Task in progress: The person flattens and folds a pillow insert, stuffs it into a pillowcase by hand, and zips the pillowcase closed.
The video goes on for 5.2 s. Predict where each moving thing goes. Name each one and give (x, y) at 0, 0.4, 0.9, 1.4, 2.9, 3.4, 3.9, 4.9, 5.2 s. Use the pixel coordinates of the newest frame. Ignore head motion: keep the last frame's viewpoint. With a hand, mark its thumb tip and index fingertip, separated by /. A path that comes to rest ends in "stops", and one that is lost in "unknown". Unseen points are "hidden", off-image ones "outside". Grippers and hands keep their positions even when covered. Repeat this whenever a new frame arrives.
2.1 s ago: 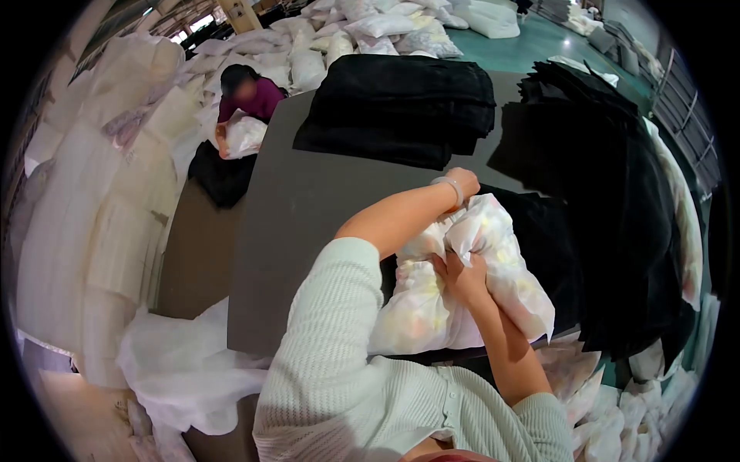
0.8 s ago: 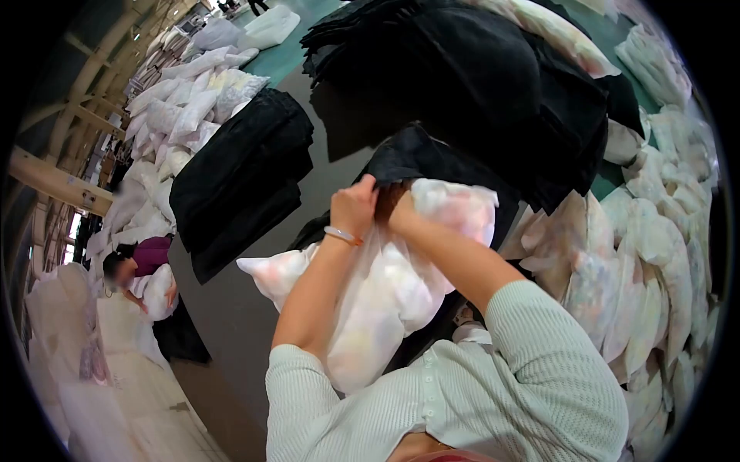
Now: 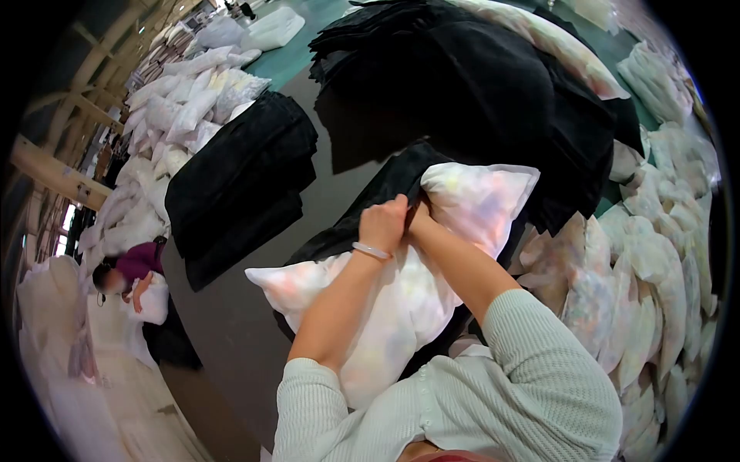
white pillow insert: (399, 283) (400, 268) (409, 278) (391, 304) (410, 266) (406, 260) (409, 261) (402, 287) (412, 283)
black zippered pillowcase: (387, 194) (391, 178) (365, 207) (354, 223) (336, 253) (328, 253) (328, 262) (329, 273) (334, 269)
left hand: (407, 205)/(395, 208) (379, 190)/(374, 193) (389, 213)/(389, 213) (293, 286)/(289, 280) (327, 303)/(315, 304) (313, 304)/(302, 306) (319, 337)/(309, 335) (313, 347)/(305, 346) (317, 395)/(309, 383)
right hand: (393, 219)/(395, 211) (399, 206)/(404, 201) (392, 196)/(393, 182) (386, 252)/(389, 240) (330, 322)/(319, 312) (332, 336)/(327, 324) (303, 326)/(296, 312) (366, 364)/(330, 340) (509, 199)/(511, 180)

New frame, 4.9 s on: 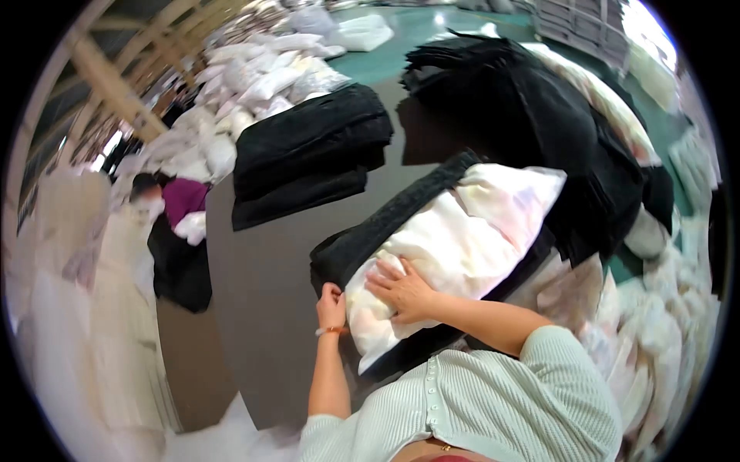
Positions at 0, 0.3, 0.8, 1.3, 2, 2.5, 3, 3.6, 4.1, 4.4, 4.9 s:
white pillow insert: (445, 252) (455, 250) (472, 221) (455, 223) (414, 249) (424, 249) (449, 267) (460, 251) (461, 252) (473, 230) (440, 240)
black zippered pillowcase: (387, 225) (396, 218) (396, 218) (480, 265) (491, 259) (513, 238) (496, 205) (494, 197) (494, 196) (505, 213) (470, 271)
left hand: (344, 294)/(337, 291) (341, 326)/(339, 312) (508, 188)/(515, 143) (475, 188)/(485, 156) (468, 221)/(471, 217) (483, 225)/(479, 219) (491, 248)/(491, 248) (498, 237)/(497, 243) (502, 236)/(503, 241) (494, 203)/(498, 202) (391, 331)/(387, 322)
right hand: (392, 316)/(369, 283) (544, 201)/(547, 189) (529, 203)/(512, 193) (476, 234)/(474, 231) (491, 250)/(489, 239) (498, 234)/(499, 225) (505, 226)/(506, 228) (501, 210)/(505, 212) (500, 204)/(503, 208) (500, 201)/(501, 205) (431, 308)/(400, 284)

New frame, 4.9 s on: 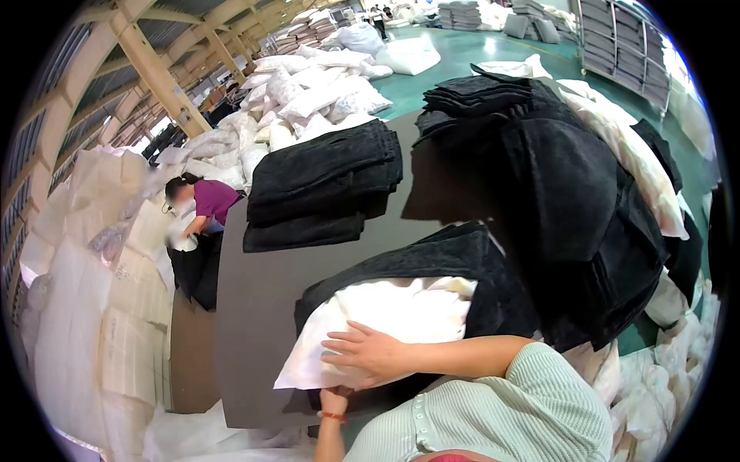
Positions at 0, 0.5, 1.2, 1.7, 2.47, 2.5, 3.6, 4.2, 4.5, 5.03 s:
white pillow insert: (382, 323) (331, 318) (339, 308) (367, 308) (380, 310) (379, 308) (379, 308) (367, 297) (356, 312) (363, 307)
black zippered pillowcase: (439, 341) (373, 363) (382, 354) (366, 360) (340, 342) (343, 342) (382, 351) (400, 333) (404, 325) (405, 315)
left hand: (343, 382)/(344, 373) (349, 350)/(345, 335) (341, 342)/(337, 330) (318, 367)/(313, 365) (333, 351)/(315, 353) (330, 347)/(314, 351) (377, 346)/(371, 337) (428, 307)/(445, 286) (429, 322)/(442, 308) (449, 304)/(463, 287)
right hand: (357, 382)/(327, 358) (345, 323)/(304, 306) (327, 315)/(289, 292) (360, 357)/(345, 344) (330, 382)/(325, 378) (330, 381)/(325, 378) (372, 345)/(364, 336) (436, 312)/(436, 304) (433, 319)/(432, 310) (469, 278)/(480, 274)

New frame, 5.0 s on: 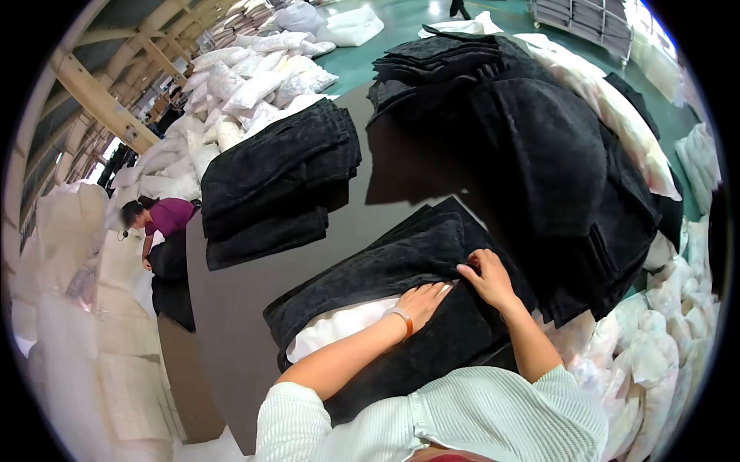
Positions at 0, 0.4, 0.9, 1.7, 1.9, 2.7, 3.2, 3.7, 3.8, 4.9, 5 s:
white pillow insert: (345, 323) (346, 320) (361, 321) (332, 341) (345, 323) (357, 340) (342, 351) (324, 356) (362, 341) stops
black zippered pillowcase: (393, 323) (386, 317) (401, 307) (360, 356) (349, 365) (338, 358) (330, 353) (355, 368) (348, 379) (351, 361) (352, 360)
left hand: (440, 303)/(452, 282) (434, 297)/(446, 279) (441, 297)/(449, 271) (280, 364)/(277, 360) (302, 379)/(295, 367) (304, 381)/(295, 381) (302, 380)/(291, 386) (288, 374)/(284, 377) (298, 366)/(292, 363) (304, 369)/(303, 364) (300, 372)/(298, 367)
right hand: (458, 272)/(469, 264) (456, 269)/(461, 257) (461, 257)/(462, 248) (382, 298)/(363, 288) (321, 363)/(301, 361) (337, 393)/(312, 382) (328, 410)/(317, 404) (345, 357)/(330, 350) (380, 378)/(367, 364) (311, 374)/(310, 374) (318, 369)/(312, 366)

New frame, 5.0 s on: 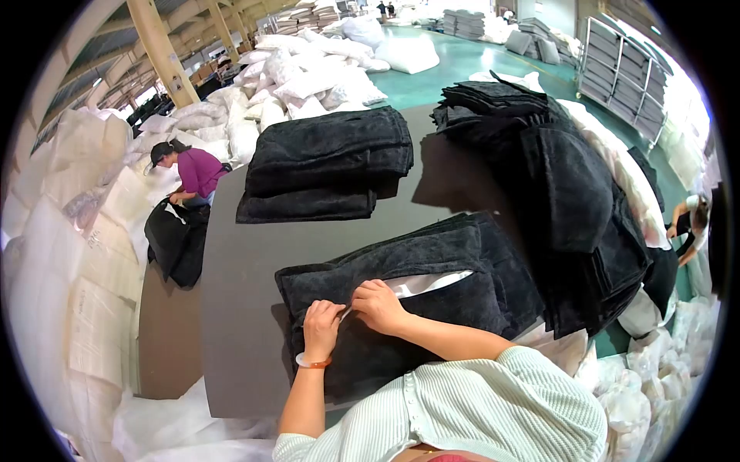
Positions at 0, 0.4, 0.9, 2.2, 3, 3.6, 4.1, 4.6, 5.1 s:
black zippered pillowcase: (395, 310) (396, 309) (396, 308) (376, 315) (382, 313) (400, 305) (398, 303) (399, 308) (409, 297)
left hand: (338, 315)/(340, 309) (295, 327)/(292, 323) (293, 329)/(289, 333) (322, 326)/(321, 326) (312, 321)/(313, 323) stops
right hand: (358, 315)/(356, 309) (358, 320)/(359, 313) (359, 321)/(361, 314) (362, 311)/(363, 305) (330, 321)/(329, 316) (321, 325)/(325, 319) (322, 321)/(328, 320) (409, 301)/(417, 298) (471, 279)/(474, 280)

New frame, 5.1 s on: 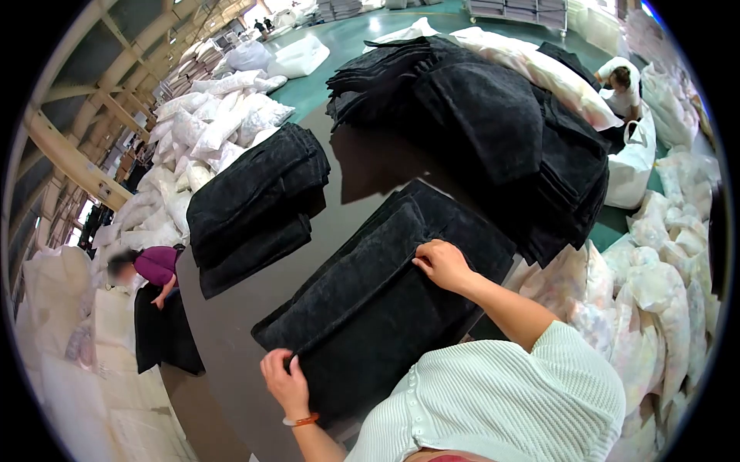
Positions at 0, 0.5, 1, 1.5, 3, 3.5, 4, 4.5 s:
black zippered pillowcase: (361, 310) (386, 301) (393, 294) (395, 293) (404, 290) (393, 292) (390, 308) (387, 313)
left hand: (295, 359)/(291, 356) (416, 259)/(422, 246) (410, 253)/(414, 244) (410, 263)/(421, 254) (428, 244)/(432, 238) (382, 326)/(382, 308) (280, 363)/(274, 362) (245, 366)/(245, 355)
right hand: (416, 262)/(421, 261) (424, 254)/(426, 251) (425, 253)/(429, 250) (438, 255)/(441, 241) (407, 327)/(403, 317) (442, 259)/(446, 237) (438, 254)/(446, 260) (503, 190)/(490, 175)

